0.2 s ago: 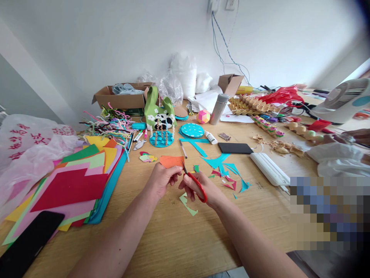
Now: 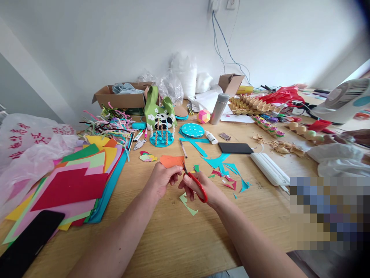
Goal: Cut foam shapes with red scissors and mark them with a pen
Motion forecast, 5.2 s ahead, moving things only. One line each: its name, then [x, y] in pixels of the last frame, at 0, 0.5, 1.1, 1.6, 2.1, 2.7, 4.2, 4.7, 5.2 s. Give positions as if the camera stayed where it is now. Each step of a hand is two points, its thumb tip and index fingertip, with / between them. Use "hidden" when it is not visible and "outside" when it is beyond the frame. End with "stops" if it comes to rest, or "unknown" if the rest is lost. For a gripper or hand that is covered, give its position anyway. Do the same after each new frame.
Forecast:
orange foam piece: [172, 161] [172, 161] [174, 160] [174, 160] [174, 160] [174, 160] [175, 166] [177, 175] [176, 180]
left hand: [183, 168]/[180, 171] [183, 167]/[179, 171] [183, 166]/[179, 171] [183, 166]/[179, 170] [183, 166]/[180, 171] [183, 166]/[180, 171] [177, 159]/[172, 155] [181, 170]/[178, 169] [181, 170]/[179, 172]

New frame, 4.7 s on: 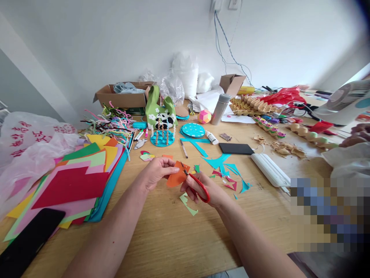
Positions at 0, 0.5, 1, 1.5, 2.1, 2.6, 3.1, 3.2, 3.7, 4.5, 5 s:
orange foam piece: [178, 175] [177, 180] [177, 180] [177, 180] [177, 181] [177, 181] [176, 181] [176, 181] [172, 178] stops
right hand: [184, 176]/[183, 194] [183, 180]/[182, 195] [184, 180]/[183, 196] [182, 182]/[184, 195] [180, 184]/[183, 195] [180, 184]/[184, 195] [180, 184]/[183, 195] [180, 184]/[183, 195] [180, 182]/[184, 194] stops

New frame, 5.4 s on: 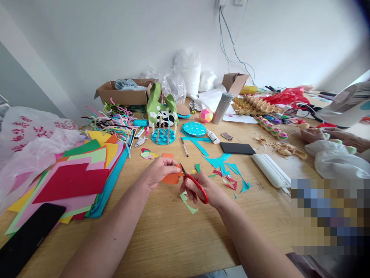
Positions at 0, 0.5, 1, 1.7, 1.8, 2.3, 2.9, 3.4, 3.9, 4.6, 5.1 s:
orange foam piece: [172, 178] [175, 171] [176, 165] [176, 161] [176, 161] [175, 160] stops
left hand: [183, 170]/[181, 171] [184, 172]/[181, 171] [177, 158]/[177, 159] [185, 166]/[181, 166] stops
right hand: [184, 180]/[183, 193] [183, 176]/[184, 190] [186, 171]/[185, 186] [186, 170]/[184, 184] [186, 170]/[184, 184] [184, 172]/[183, 185] [184, 173]/[183, 186] [184, 174]/[182, 186] [184, 175]/[182, 186] [187, 173]/[182, 187] [187, 173]/[182, 187]

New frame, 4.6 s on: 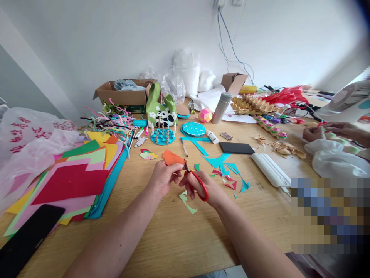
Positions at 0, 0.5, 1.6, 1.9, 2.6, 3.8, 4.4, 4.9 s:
right hand: [187, 173]/[181, 187] [187, 173]/[182, 187] [184, 174]/[183, 187] [183, 176]/[182, 188] [183, 176]/[183, 188] [182, 177]/[184, 189] stops

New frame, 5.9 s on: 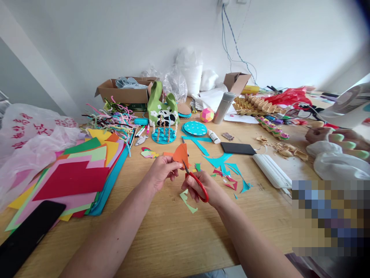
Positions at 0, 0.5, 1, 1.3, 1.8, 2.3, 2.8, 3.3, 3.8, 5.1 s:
orange foam piece: [181, 154] [181, 155] [182, 156] [181, 157] [181, 158] [181, 158] [180, 161] [180, 162] [180, 166] [180, 167]
left hand: [184, 164]/[182, 167] [184, 166]/[181, 169] [184, 166]/[182, 169] [184, 163]/[180, 166] [183, 165]/[179, 168] [184, 164]/[179, 168] [182, 158]/[180, 159] [182, 164]/[179, 158] [186, 168]/[183, 166] [185, 165]/[184, 166]
right hand: [183, 178]/[184, 191] [183, 178]/[184, 190] [183, 178]/[184, 190] [182, 179]/[185, 191] [184, 178]/[183, 191] [182, 179]/[184, 191] [181, 185]/[184, 195] [190, 175]/[183, 191] stops

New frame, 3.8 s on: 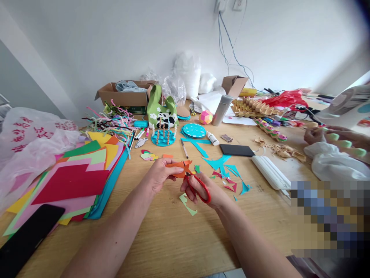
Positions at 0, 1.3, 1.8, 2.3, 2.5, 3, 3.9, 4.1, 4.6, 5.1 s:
right hand: [188, 176]/[183, 193] [187, 178]/[183, 193] [187, 177]/[183, 193] [187, 178]/[184, 193] [187, 177]/[184, 193] [186, 178]/[183, 194] [182, 181]/[184, 195] stops

